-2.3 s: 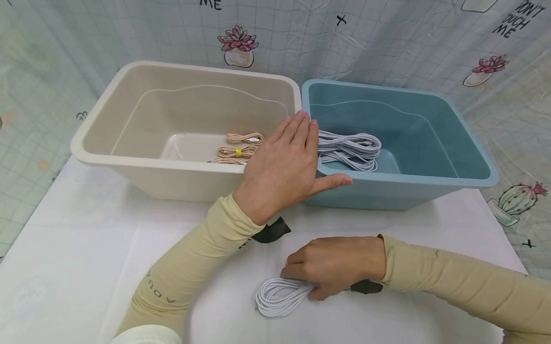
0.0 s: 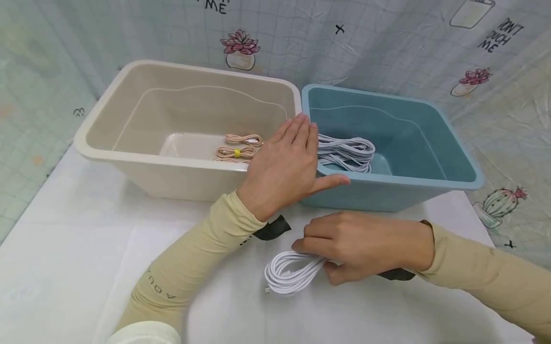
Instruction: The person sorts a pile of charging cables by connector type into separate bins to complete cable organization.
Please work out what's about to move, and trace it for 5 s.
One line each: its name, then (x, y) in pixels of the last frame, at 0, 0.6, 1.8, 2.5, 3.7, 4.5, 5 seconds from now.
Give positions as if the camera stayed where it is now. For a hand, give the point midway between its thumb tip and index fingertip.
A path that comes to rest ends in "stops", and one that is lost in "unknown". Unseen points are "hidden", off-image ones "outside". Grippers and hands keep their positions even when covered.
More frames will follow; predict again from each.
coiled white charging cable: (307, 269) (312, 261) (343, 202) (359, 159) (362, 102) (361, 88) (357, 97)
left hand: (328, 153) (328, 152) (314, 140) (329, 155) stops
right hand: (311, 259) (313, 251) (344, 195) (362, 156) (363, 103) (359, 87) (355, 96)

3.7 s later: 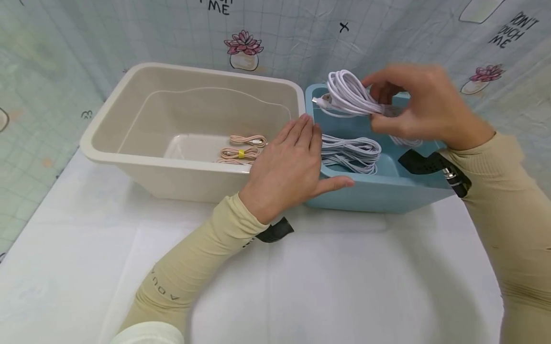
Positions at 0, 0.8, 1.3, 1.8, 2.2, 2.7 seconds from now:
coiled white charging cable: (365, 102) (365, 88) (361, 97) (359, 107) (348, 126) (345, 140)
right hand: (368, 103) (364, 86) (360, 96) (359, 104) (352, 109) (350, 109)

